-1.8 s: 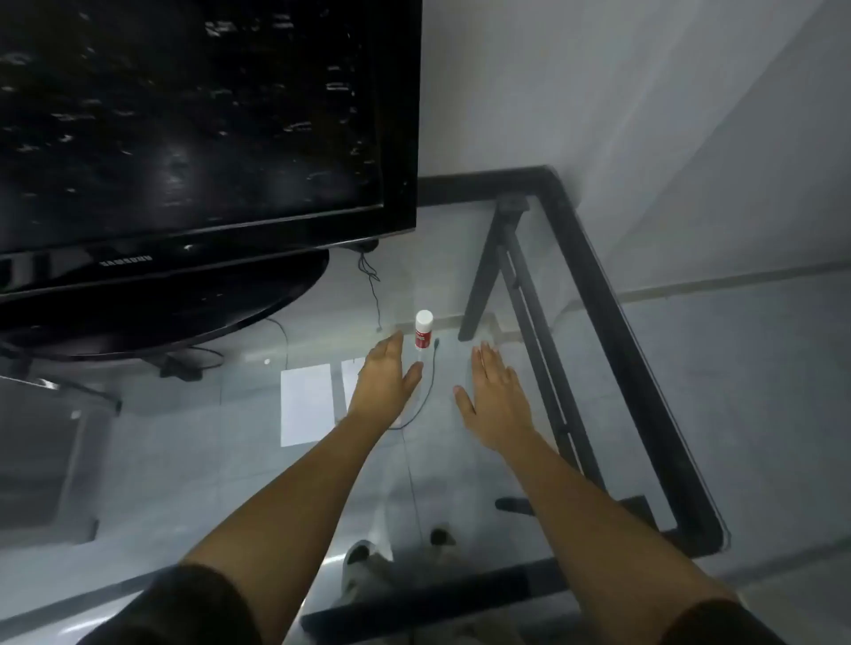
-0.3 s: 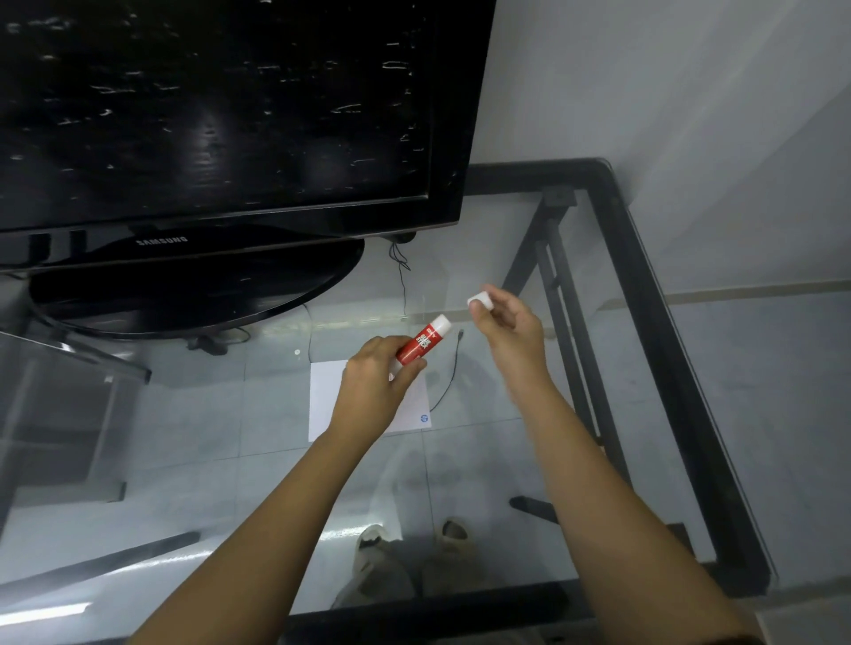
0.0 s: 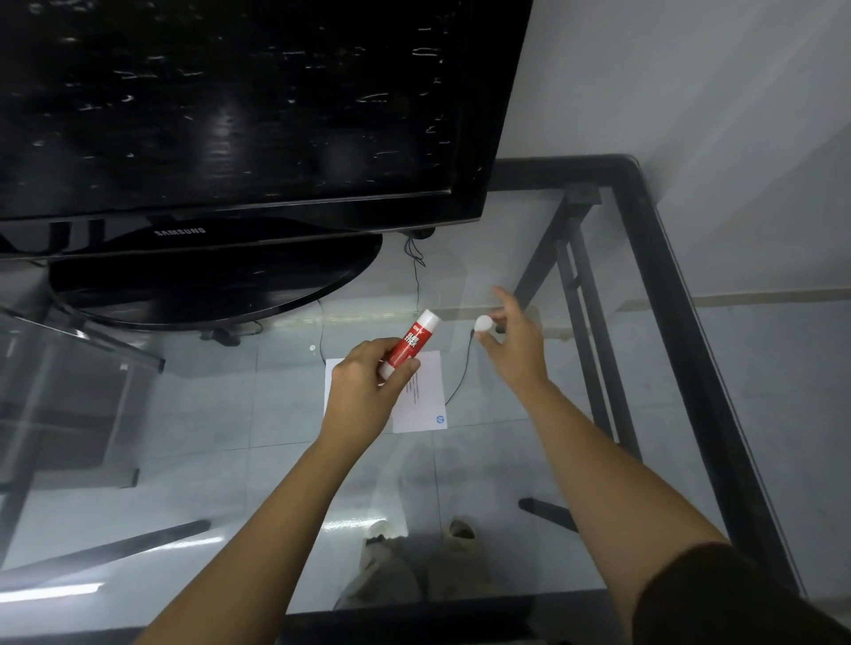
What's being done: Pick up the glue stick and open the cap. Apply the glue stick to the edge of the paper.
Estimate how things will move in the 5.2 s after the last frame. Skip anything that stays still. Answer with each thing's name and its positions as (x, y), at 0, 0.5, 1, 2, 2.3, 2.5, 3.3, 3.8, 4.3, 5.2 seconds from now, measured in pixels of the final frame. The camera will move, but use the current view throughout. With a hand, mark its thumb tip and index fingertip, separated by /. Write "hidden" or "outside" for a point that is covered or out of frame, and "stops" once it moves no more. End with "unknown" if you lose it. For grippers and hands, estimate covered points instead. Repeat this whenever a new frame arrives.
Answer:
red and white glue stick: (410, 344) (395, 336) (433, 349) (419, 367) (417, 369) (413, 370) (394, 358) (401, 353) (350, 342) (356, 371)
left hand: (413, 357)/(400, 338) (402, 352)/(375, 330) (387, 353)/(414, 364) (395, 403)/(372, 373) (365, 379)/(381, 368) (382, 397)/(356, 372) (373, 403)/(346, 355) (373, 394)/(347, 349) (321, 379)/(324, 359) (334, 360)/(347, 368)
right hand: (473, 333)/(492, 294) (463, 329)/(468, 313) (447, 327)/(435, 343) (440, 347)/(425, 360) (440, 342)/(429, 360) (434, 345)/(422, 362) (413, 339)/(404, 341) (414, 336)/(407, 335) (426, 395)/(440, 345) (430, 420)/(437, 372)

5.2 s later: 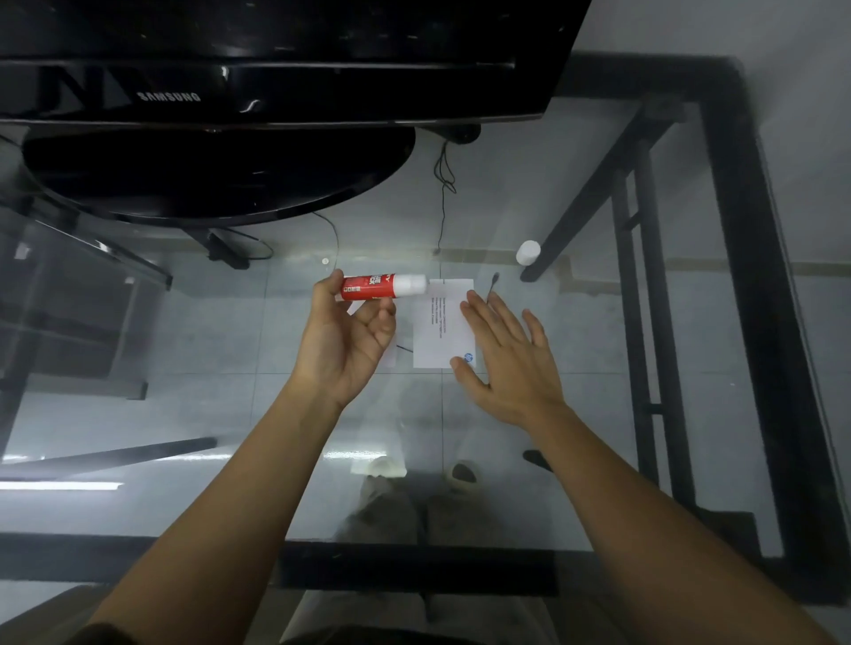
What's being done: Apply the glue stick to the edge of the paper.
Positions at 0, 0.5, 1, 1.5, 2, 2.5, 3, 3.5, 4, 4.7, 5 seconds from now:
red and white glue stick: (378, 286) (396, 328) (416, 302) (410, 325) (424, 263) (435, 335) (431, 300) (443, 258) (446, 271) (458, 250) (457, 312)
left hand: (351, 271)/(366, 283) (419, 346)/(413, 329) (431, 323)/(425, 308) (430, 344)/(426, 326) (441, 285)/(430, 273) (448, 348)/(440, 336) (447, 322)/(441, 307) (455, 282)/(443, 272) (459, 294)/(449, 284) (472, 270)/(458, 260) (471, 334)/(467, 322)
right hand: (456, 355)/(468, 302) (454, 356)/(469, 299) (456, 355)/(470, 299) (459, 352)/(470, 299) (461, 353)/(470, 299) (461, 353)/(473, 297) (463, 353)/(480, 295) (462, 353)/(484, 293) stops

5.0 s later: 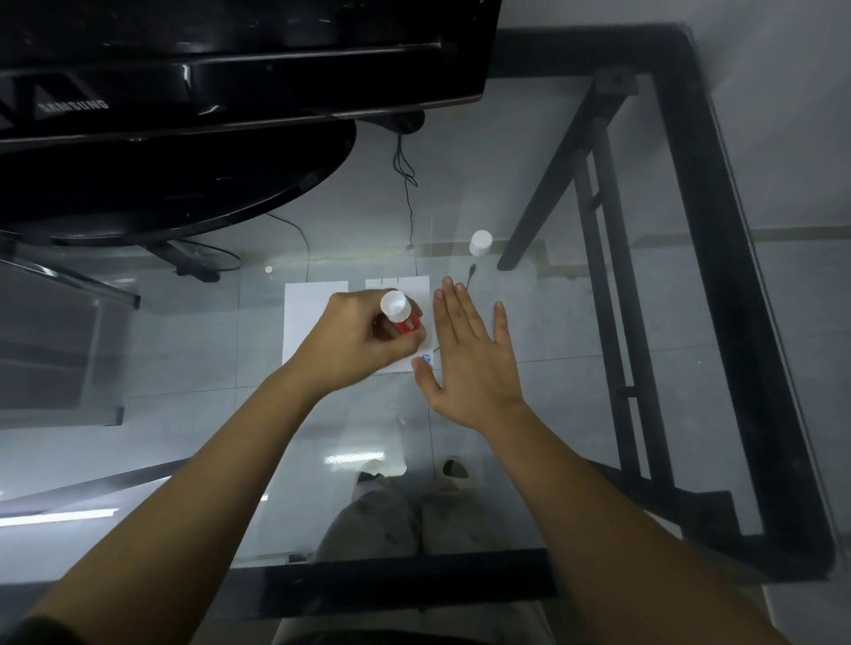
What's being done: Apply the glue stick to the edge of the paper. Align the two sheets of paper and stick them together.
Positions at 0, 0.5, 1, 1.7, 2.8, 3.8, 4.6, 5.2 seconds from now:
red and white glue stick: (402, 314) (406, 279) (338, 197) (439, 204) (444, 214) stops
white paper with printed text: (407, 291) (407, 291) (407, 291) (407, 291) (397, 325) (449, 317) (475, 326) (393, 338)
blank white paper: (308, 313) (308, 313) (308, 313) (308, 313) (308, 313) (318, 330) (396, 348) (375, 383)
left hand: (421, 335)/(416, 323) (421, 295)/(412, 282) (343, 200)/(344, 197) (450, 232)/(448, 195) (384, 320)/(371, 287) (295, 340)/(301, 316) (382, 355)/(378, 326) (380, 314)/(384, 330)
right hand: (415, 352)/(441, 288) (416, 353)/(443, 287) (415, 353)/(441, 287) (413, 353)/(440, 286) (414, 351)/(436, 285) (464, 326)/(470, 315) (491, 335)/(498, 316) (397, 371)/(403, 343)

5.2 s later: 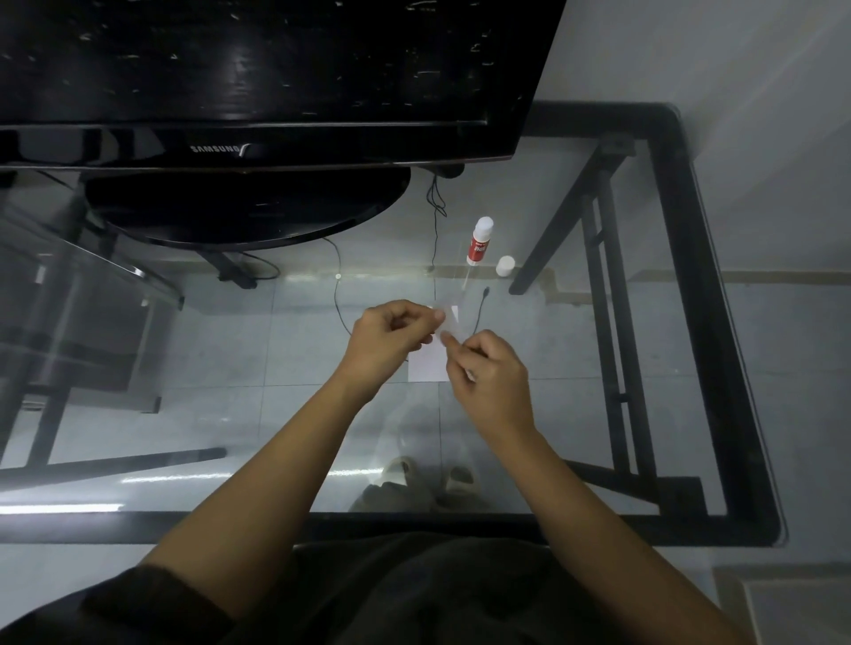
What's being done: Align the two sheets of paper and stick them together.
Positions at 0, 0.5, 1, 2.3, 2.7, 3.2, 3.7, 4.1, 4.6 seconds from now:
white paper with printed text: (448, 326) (446, 357) (436, 342) stops
left hand: (437, 310)/(438, 322) (422, 322)/(419, 338) (414, 315)/(408, 320) (411, 312)/(403, 317) (413, 312)/(404, 318) (418, 312)/(388, 310) (419, 313)/(389, 314) (417, 347)/(383, 344) (433, 368)/(438, 312)
right hand: (444, 354)/(449, 334) (473, 327)/(472, 326) (460, 313)/(462, 323) (461, 309)/(461, 322) (460, 309)/(462, 320) (454, 312)/(466, 313) (442, 355)/(451, 310) stops

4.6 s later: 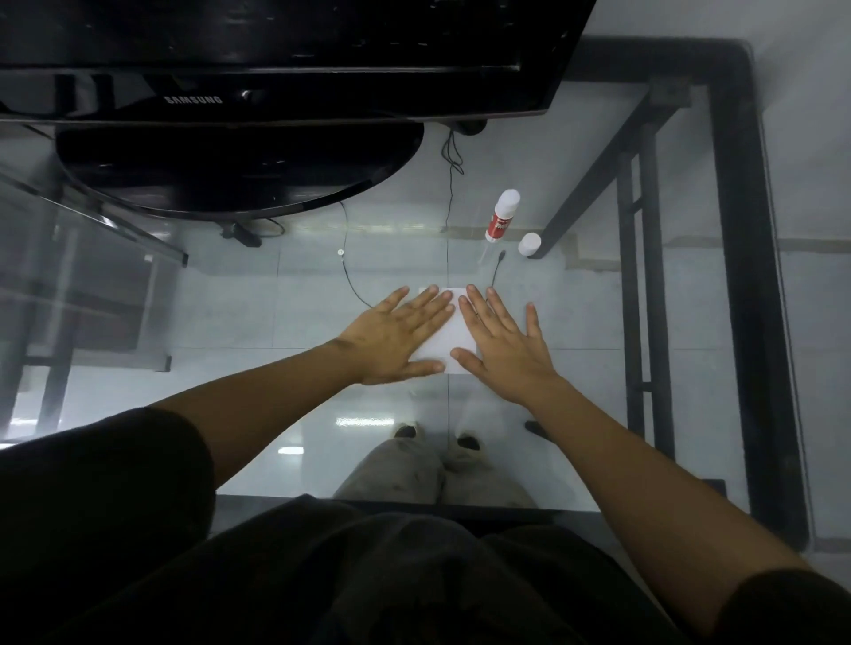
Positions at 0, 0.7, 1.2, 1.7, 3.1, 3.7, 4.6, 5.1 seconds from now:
left hand: (444, 361)/(451, 297) (441, 347)/(434, 299) (436, 346)/(430, 300) (436, 346)/(429, 300) (439, 347)/(433, 299) (405, 390)/(445, 359) (421, 341)/(444, 297) (436, 323)/(435, 276)
right hand: (454, 345)/(466, 292) (452, 347)/(466, 292) (465, 393)/(464, 347) (476, 367)/(473, 320) (458, 351)/(465, 294) (458, 358)/(465, 296) stops

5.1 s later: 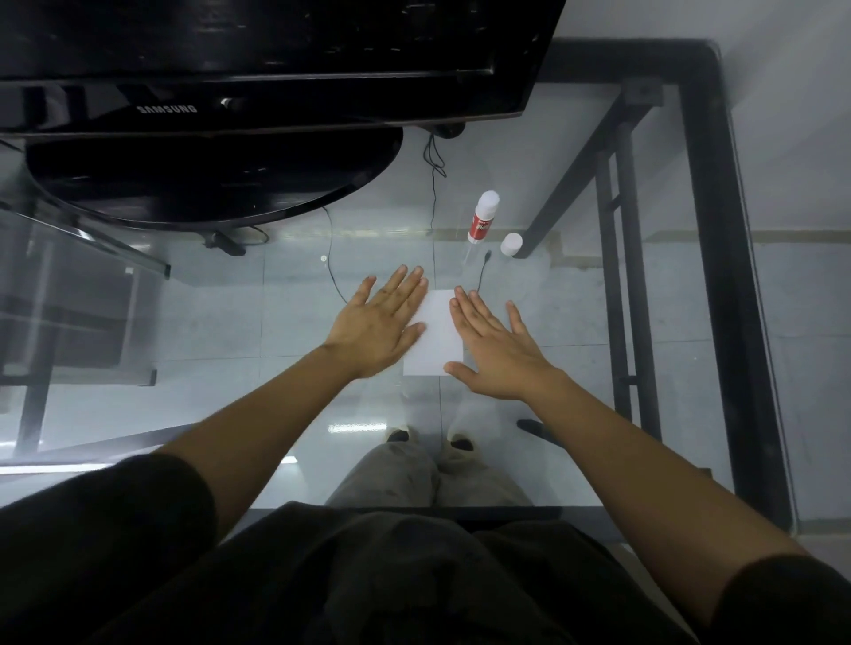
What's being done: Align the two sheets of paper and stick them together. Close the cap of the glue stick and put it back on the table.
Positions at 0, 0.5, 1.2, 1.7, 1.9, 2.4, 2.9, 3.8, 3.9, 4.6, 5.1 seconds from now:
red and white glue stick: (481, 218) (481, 218) (481, 209) (433, 148) (440, 37) hidden hidden hidden hidden outside outside
left hand: (422, 326)/(419, 278) (428, 312)/(404, 261) (489, 224)/(473, 215) (433, 169)/(418, 167) (424, 88)/(403, 89) unknown
right hand: (444, 359)/(454, 293) (457, 336)/(476, 276) (492, 321)/(522, 276) (509, 205)/(509, 195) (490, 49)/(476, 56) unknown

